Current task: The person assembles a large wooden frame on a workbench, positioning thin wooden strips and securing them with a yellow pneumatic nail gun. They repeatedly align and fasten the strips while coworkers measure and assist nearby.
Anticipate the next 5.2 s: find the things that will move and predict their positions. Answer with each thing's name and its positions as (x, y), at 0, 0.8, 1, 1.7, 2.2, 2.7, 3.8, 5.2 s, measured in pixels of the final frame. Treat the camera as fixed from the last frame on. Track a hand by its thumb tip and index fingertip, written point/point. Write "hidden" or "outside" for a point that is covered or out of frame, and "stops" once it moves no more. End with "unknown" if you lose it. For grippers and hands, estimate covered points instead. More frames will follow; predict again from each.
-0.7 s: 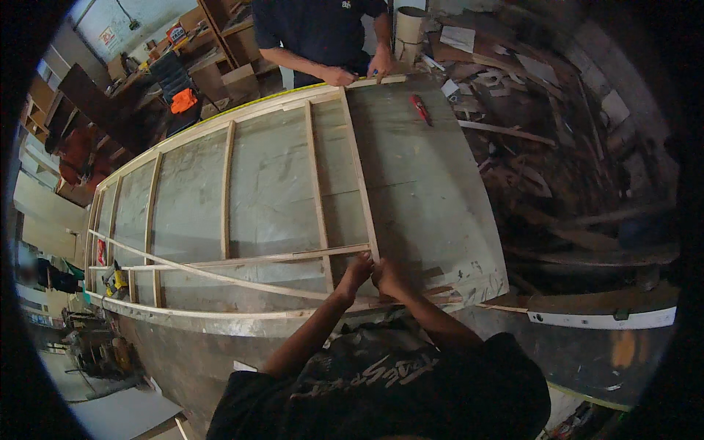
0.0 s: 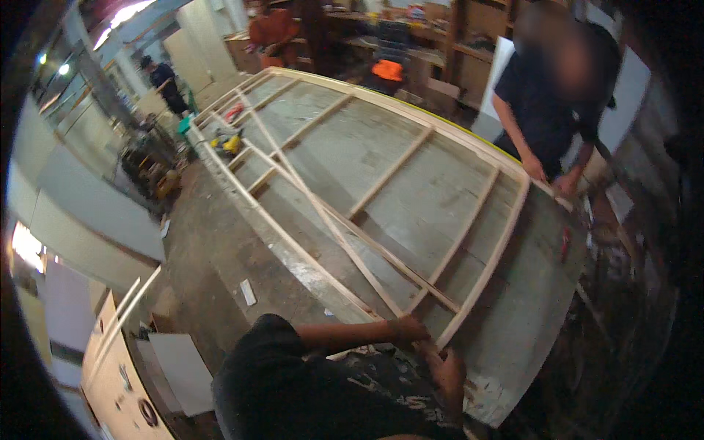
long thin wooden strip: (319, 209) (359, 221) (374, 233) (339, 203) stops
long wooden side rail: (288, 240) (309, 261) (318, 262) (307, 255) (278, 242) (268, 231) (269, 227) (298, 248)
left hand: (411, 352)/(425, 339) (422, 352)/(437, 349) (414, 346)/(434, 344) (420, 343)/(424, 341) (436, 359)/(436, 354) (436, 352)/(437, 344) (433, 344)/(431, 338) (424, 344)/(428, 336)
right hand: (431, 359)/(442, 355) (457, 320)/(467, 311) (467, 323)/(476, 315) (425, 346)/(433, 338) (442, 361)/(448, 350) (440, 349)/(447, 345) (447, 334)/(458, 343) (434, 337)/(441, 343)

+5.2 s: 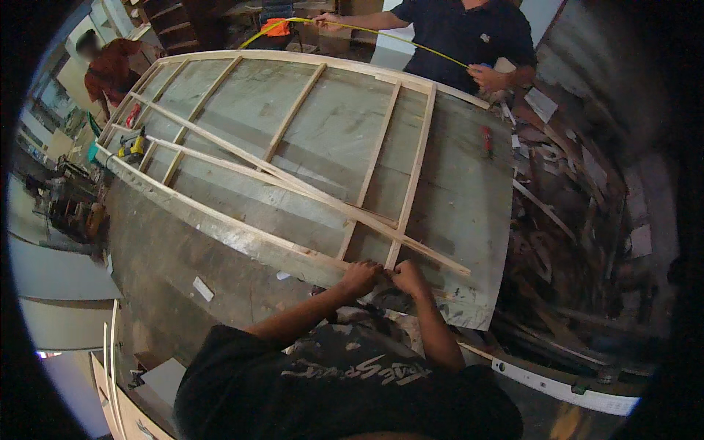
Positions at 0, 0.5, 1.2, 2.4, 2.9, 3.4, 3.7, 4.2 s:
long wooden side rail: (220, 217) (217, 215) (225, 220) (222, 228) (179, 207) (171, 196) (168, 194) (140, 185)
left hand: (378, 280)/(378, 272) (365, 279)/(374, 265) (367, 272)/(373, 262) (271, 355)/(261, 350) (250, 365)/(249, 364) (239, 369)/(241, 372) (225, 347)/(226, 350) (156, 266)/(155, 264)
right hand: (384, 271)/(395, 275) (386, 270)/(396, 276) (385, 269)/(394, 272) (329, 312)/(327, 299) (297, 249)/(293, 227) (298, 241)/(298, 224) (279, 237)/(283, 222) (195, 216)/(196, 203)

